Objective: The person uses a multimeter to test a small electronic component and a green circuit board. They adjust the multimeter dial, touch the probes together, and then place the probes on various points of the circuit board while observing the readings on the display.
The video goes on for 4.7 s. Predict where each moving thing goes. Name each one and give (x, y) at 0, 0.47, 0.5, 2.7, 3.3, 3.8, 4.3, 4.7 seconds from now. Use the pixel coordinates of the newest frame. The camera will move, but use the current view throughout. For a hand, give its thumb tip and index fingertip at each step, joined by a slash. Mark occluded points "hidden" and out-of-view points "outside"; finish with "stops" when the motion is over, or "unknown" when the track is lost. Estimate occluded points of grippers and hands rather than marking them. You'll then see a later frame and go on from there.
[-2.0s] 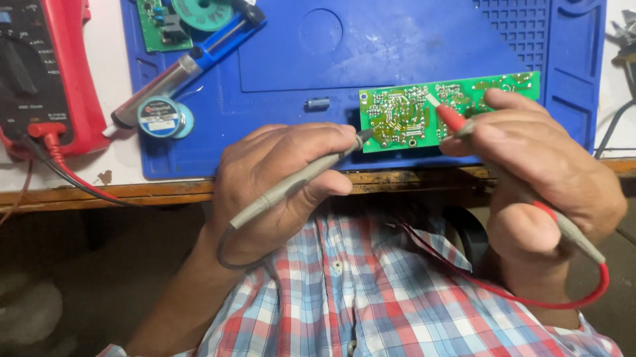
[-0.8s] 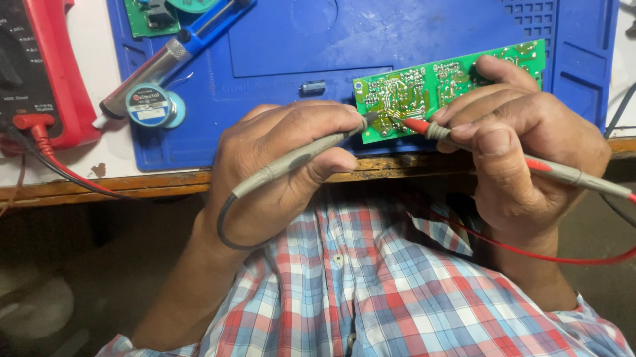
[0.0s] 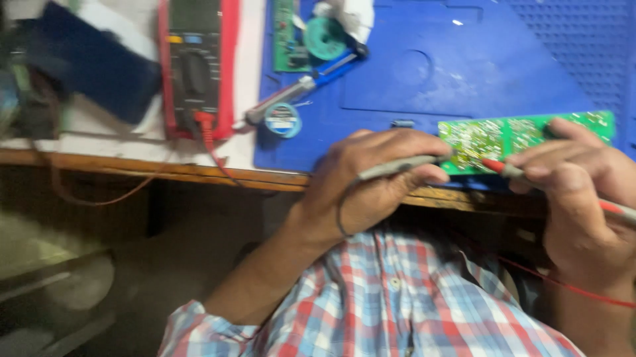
long green circuit board: (527, 143) (538, 152) (538, 153) hidden hidden (567, 161) (541, 153) (520, 149)
grey probe with black tip: (399, 167) (424, 176) (424, 177) (490, 230) (484, 221) (439, 195) (387, 186) (410, 155)
grey probe with red tip: (566, 189) (547, 183) (547, 183) hidden hidden (634, 209) outside outside
left hand: (441, 180)/(451, 157) (460, 188)/(470, 164) (462, 189)/(472, 164) (511, 230)/(519, 191) (515, 224)/(516, 187) (481, 207)/(487, 171) (431, 176)/(436, 142) (449, 196)/(439, 131)

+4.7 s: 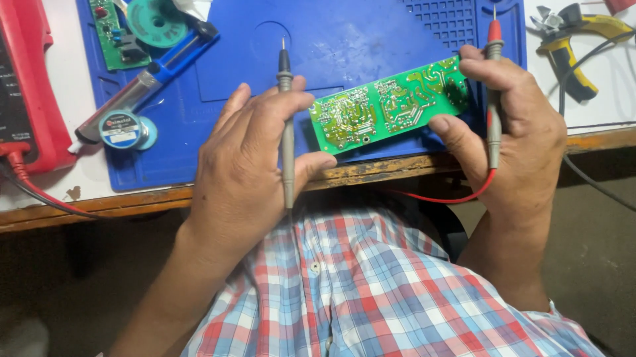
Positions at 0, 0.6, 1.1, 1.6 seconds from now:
long green circuit board: (388, 106) (394, 116) (401, 149) (403, 154)
grey probe with black tip: (287, 134) (287, 151) (280, 184) (280, 192)
grey probe with red tip: (494, 99) (513, 114) (534, 133) (530, 136)
left hand: (338, 166)/(305, 103) (330, 164)/(309, 129) (325, 211)/(302, 181) (326, 219)/(302, 187)
right hand: (431, 117)/(468, 66) (432, 139)/(490, 88) (446, 182)/(515, 121) (452, 184)/(507, 124)

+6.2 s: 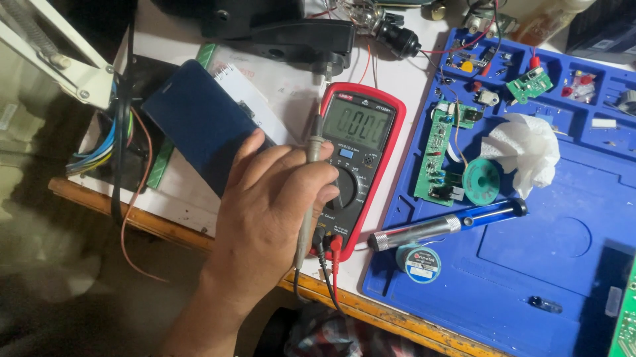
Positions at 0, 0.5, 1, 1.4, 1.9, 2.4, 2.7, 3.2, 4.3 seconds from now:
long green circuit board: (628, 317) (628, 317) (628, 317) (628, 317) (628, 317) (628, 317) (628, 317) (563, 310) (514, 288)
grey probe with black tip: (309, 193) (306, 193) (252, 227) outside outside outside outside outside (425, 342)
black multimeter dial: (339, 188) (338, 189) (273, 150) stops
left hand: (331, 190)/(328, 175) (330, 190)/(326, 176) (285, 243)/(269, 154) outside/(378, 346) outside/(461, 340) outside/(454, 335) outside/(509, 354) outside/(499, 311) (472, 354)/(461, 308)

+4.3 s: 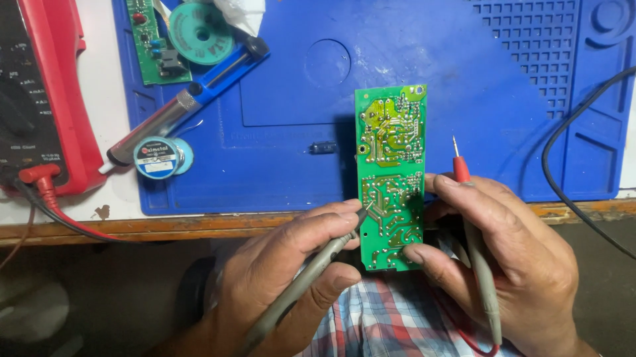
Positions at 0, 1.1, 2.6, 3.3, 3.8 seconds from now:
long green circuit board: (391, 178) (407, 188) stops
grey probe with black tip: (303, 281) (309, 207) (357, 197) (333, 215) (332, 213)
grey probe with red tip: (477, 253) (521, 208) hidden (532, 207) (534, 205)
left hand: (349, 276)/(349, 222) (379, 190)/(364, 142) (403, 200)/(393, 151) (395, 200)/(385, 155) (394, 200)/(385, 153)
right hand: (405, 248)/(441, 180) (469, 167)/(459, 159) unknown

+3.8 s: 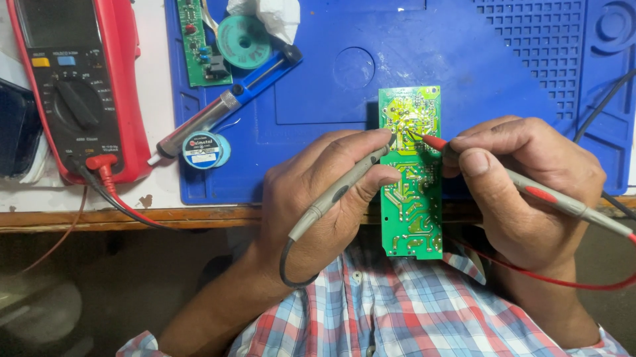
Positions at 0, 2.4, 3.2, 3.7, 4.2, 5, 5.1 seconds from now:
grey probe with black tip: (340, 189) (390, 174) (348, 174) (351, 168) (352, 166) (383, 164) (385, 164)
grey probe with red tip: (524, 185) (490, 136) (544, 168) (535, 164) (537, 162) (505, 141) (504, 141)
left hand: (395, 175)/(388, 137) (430, 168)/(421, 132) (411, 157)/(401, 113) (409, 149)/(401, 106) (411, 146)/(404, 106) (429, 155)/(422, 112) (429, 156)/(424, 111)
right hand: (470, 148)/(463, 147) (484, 164)/(485, 157) (481, 135)/(479, 126) (477, 131)/(473, 123) (477, 128)/(476, 120) (495, 134)/(481, 125) (494, 135)/(478, 125)

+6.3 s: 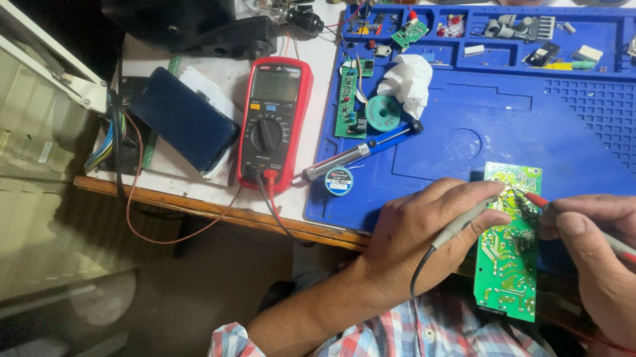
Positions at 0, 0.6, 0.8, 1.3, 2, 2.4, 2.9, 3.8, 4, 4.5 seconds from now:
long green circuit board: (509, 241) (509, 241) (509, 241) (493, 210) (504, 175) stops
grey probe with black tip: (463, 220) (435, 229) (429, 227) (419, 235) (430, 218) (418, 230) (420, 229) (416, 231) (421, 232) (451, 237)
grey probe with red tip: (591, 231) (635, 256) (629, 257) (586, 287) (565, 246) (611, 260) (604, 272) (597, 261) (600, 260) (555, 232)
left hand: (503, 223)/(502, 186) (496, 225)/(491, 187) (488, 228)/(480, 189) (470, 230)/(461, 191) (479, 215)/(473, 177) (471, 227)/(465, 192) (473, 226)/(464, 193) (470, 227)/(463, 196) (472, 229)/(469, 200) (490, 237)/(488, 209)
right hand: (568, 216)/(560, 210) (578, 216)/(576, 207) (559, 225)/(579, 208) (522, 271)/(550, 236) (508, 262)/(548, 200) (592, 268)/(564, 218) (561, 247)/(547, 225) (553, 234)/(537, 224) (558, 231)/(540, 228) (566, 236)/(543, 258)

